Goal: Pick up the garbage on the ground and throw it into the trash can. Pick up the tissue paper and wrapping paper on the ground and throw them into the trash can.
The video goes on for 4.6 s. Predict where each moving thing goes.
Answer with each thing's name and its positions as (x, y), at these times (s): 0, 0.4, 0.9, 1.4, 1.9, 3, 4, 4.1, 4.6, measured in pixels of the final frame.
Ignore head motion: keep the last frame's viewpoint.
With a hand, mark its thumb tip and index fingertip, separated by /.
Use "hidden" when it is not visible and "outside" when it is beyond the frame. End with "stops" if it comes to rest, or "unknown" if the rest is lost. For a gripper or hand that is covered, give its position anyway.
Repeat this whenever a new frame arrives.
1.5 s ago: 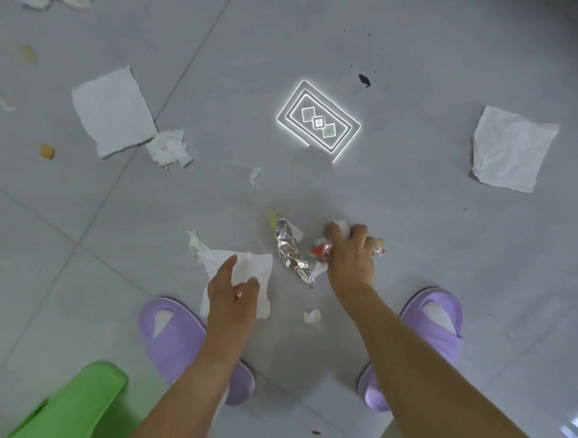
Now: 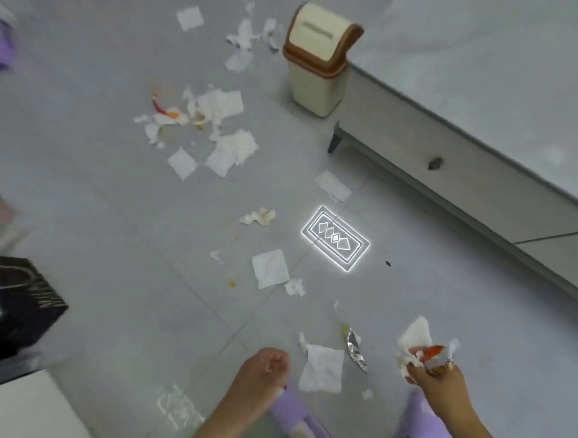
cream trash can swing lid: (319, 31) (319, 31) (319, 31) (325, 25) (332, 34) (333, 28) hidden hidden hidden
red and silver foil wrapper: (433, 354) (383, 238) (341, 141) (312, 74) (326, 55) hidden hidden hidden hidden
wrinkled white tissue: (415, 343) (371, 229) (332, 130) (305, 59) (317, 40) (305, 44) hidden hidden hidden
left hand: (286, 364)/(290, 365) (177, 228)/(180, 231) (209, 32)/(212, 37) (308, 29)/outside (308, 46)/(326, 16) (309, 42)/(327, 13) (266, 240)/(291, 210) (285, 262)/(310, 235) (329, 279)/(352, 259)

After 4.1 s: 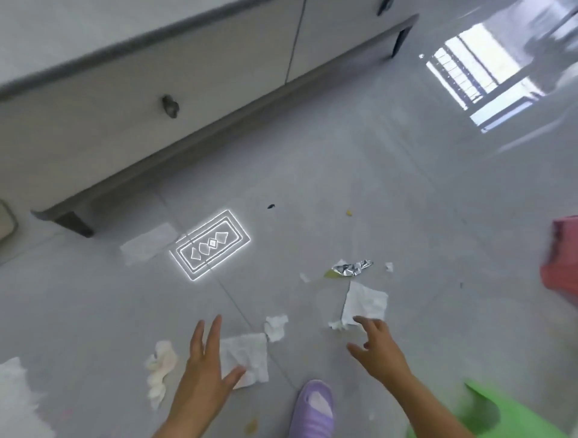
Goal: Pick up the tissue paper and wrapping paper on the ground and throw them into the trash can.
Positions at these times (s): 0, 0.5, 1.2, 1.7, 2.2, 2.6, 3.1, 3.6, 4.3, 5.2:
green and silver foil wrapper: (350, 268) (350, 268) (350, 268) (335, 269) (383, 267) (358, 319) (329, 325) (321, 308) (98, 311) outside
white tissue with torn corner: (364, 304) (364, 304) (364, 304) (364, 304) (364, 304) (363, 318) (326, 336) (313, 317) (83, 333) outside
left hand: (243, 362)/(211, 313) (270, 283)/(253, 248) (287, 266)/(280, 254) (307, 275)/(308, 275) (352, 286)/(355, 281) (351, 305)/(352, 303) (322, 318)/(324, 319) (307, 303)/(309, 299) outside outside
right hand: (348, 345)/(355, 318) (347, 226)/(353, 218) (339, 242)/(342, 243) (338, 274)/(338, 271) (382, 270)/(383, 269) (358, 320)/(354, 317) (327, 329)/(327, 311) (313, 308)/(312, 300) (90, 314)/(80, 323) outside

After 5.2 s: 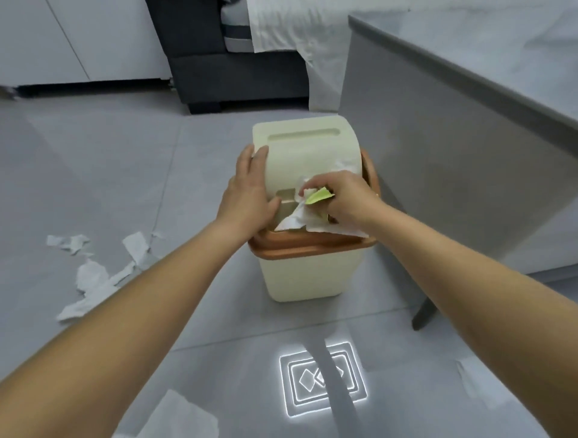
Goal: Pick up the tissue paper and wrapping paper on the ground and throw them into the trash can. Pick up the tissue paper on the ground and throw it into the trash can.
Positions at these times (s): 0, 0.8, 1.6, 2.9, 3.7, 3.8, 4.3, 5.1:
cream trash can swing lid: (307, 161) (311, 170) (557, 290) stops
left hand: (279, 196)/(265, 147) (276, 197)/(265, 147) (428, 356)/(414, 282) outside outside outside outside outside
right hand: (318, 205)/(301, 190) (312, 190)/(319, 210) outside outside outside outside outside outside

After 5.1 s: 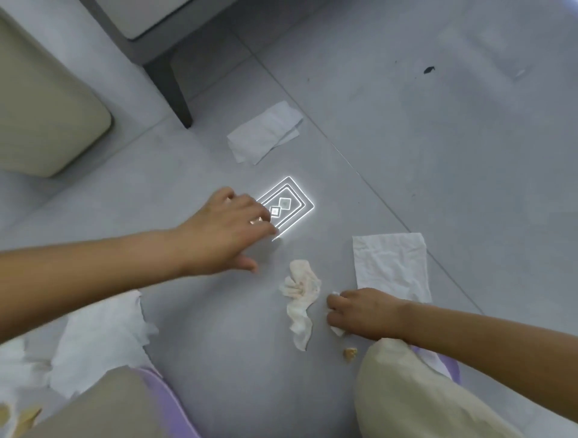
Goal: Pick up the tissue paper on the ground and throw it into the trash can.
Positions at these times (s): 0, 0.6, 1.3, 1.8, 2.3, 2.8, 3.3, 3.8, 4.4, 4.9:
small crumpled tissue scrap: (337, 316) (251, 246) outside hidden hidden hidden hidden hidden hidden hidden
square white tissue: (391, 266) (391, 266) (391, 266) (391, 266) (391, 266) (391, 266) (388, 271) (366, 283) (345, 349) (321, 308)
stained crumpled tissue: (301, 300) (301, 300) (301, 300) (301, 300) (301, 300) (300, 301) (321, 303) (307, 268) (302, 265) (302, 265)
left hand: (254, 270)/(269, 230) outside outside outside outside (289, 276)/(296, 250) (312, 292)/(316, 284) (286, 291)/(304, 258) (271, 273)/(287, 238) (261, 265)/(276, 230)
right hand: (349, 321)/(343, 317) (276, 245)/(266, 246) outside outside (154, 126)/(137, 78) (399, 279)/(374, 250) (399, 285)/(378, 262) (380, 279)/(367, 279) (362, 344)/(361, 344) (338, 291)/(327, 287)

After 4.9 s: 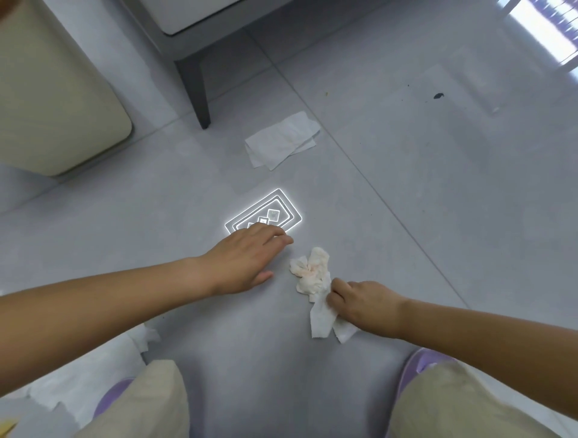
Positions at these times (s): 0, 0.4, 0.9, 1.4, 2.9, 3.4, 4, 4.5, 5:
square white tissue: (331, 318) (353, 284) (222, 149) outside hidden hidden hidden hidden hidden
stained crumpled tissue: (312, 272) (312, 272) (312, 272) (312, 272) (312, 272) hidden hidden (229, 154) outside
folded white tissue: (283, 140) (283, 140) (283, 140) (283, 140) (283, 140) (283, 140) (252, 145) (222, 151) outside
left hand: (273, 271)/(291, 236) (255, 257)/(270, 222) (125, 88)/(113, 28) outside outside unknown
right hand: (348, 301)/(336, 297) (360, 283)/(362, 277) (243, 175)/(238, 175) outside (324, 160)/(320, 135) unknown

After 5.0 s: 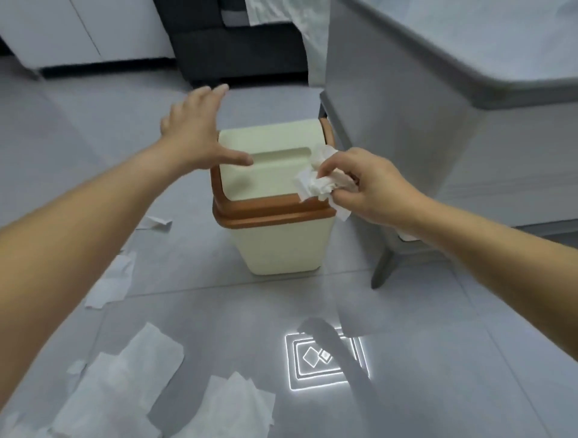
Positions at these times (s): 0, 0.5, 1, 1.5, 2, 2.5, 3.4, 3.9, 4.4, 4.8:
cream trash can swing lid: (271, 158) (278, 135) (278, 166) hidden hidden hidden hidden hidden (220, 178) (279, 153)
stained crumpled tissue: (323, 182) (264, 180) hidden hidden hidden hidden hidden hidden hidden hidden
folded white tissue: (323, 182) (266, 181) hidden hidden hidden hidden hidden hidden hidden hidden
large layered white tissue: (233, 408) (233, 408) (233, 408) (233, 408) (233, 408) outside outside outside (218, 303) (260, 282)
small square white tissue: hidden hidden hidden outside outside outside outside outside (165, 321) (252, 276)
left hand: (253, 159)/(224, 85) (247, 177)/(236, 117) (250, 201)/(230, 146) (197, 416)/(180, 345) outside outside outside outside (144, 282)/(146, 232) (257, 175)/(237, 109)
right hand: (331, 193)/(317, 179) (279, 187)/(260, 180) (279, 210)/(271, 204) (207, 397)/(204, 372) outside outside outside outside (202, 303)/(189, 297) (268, 273)/(258, 262)

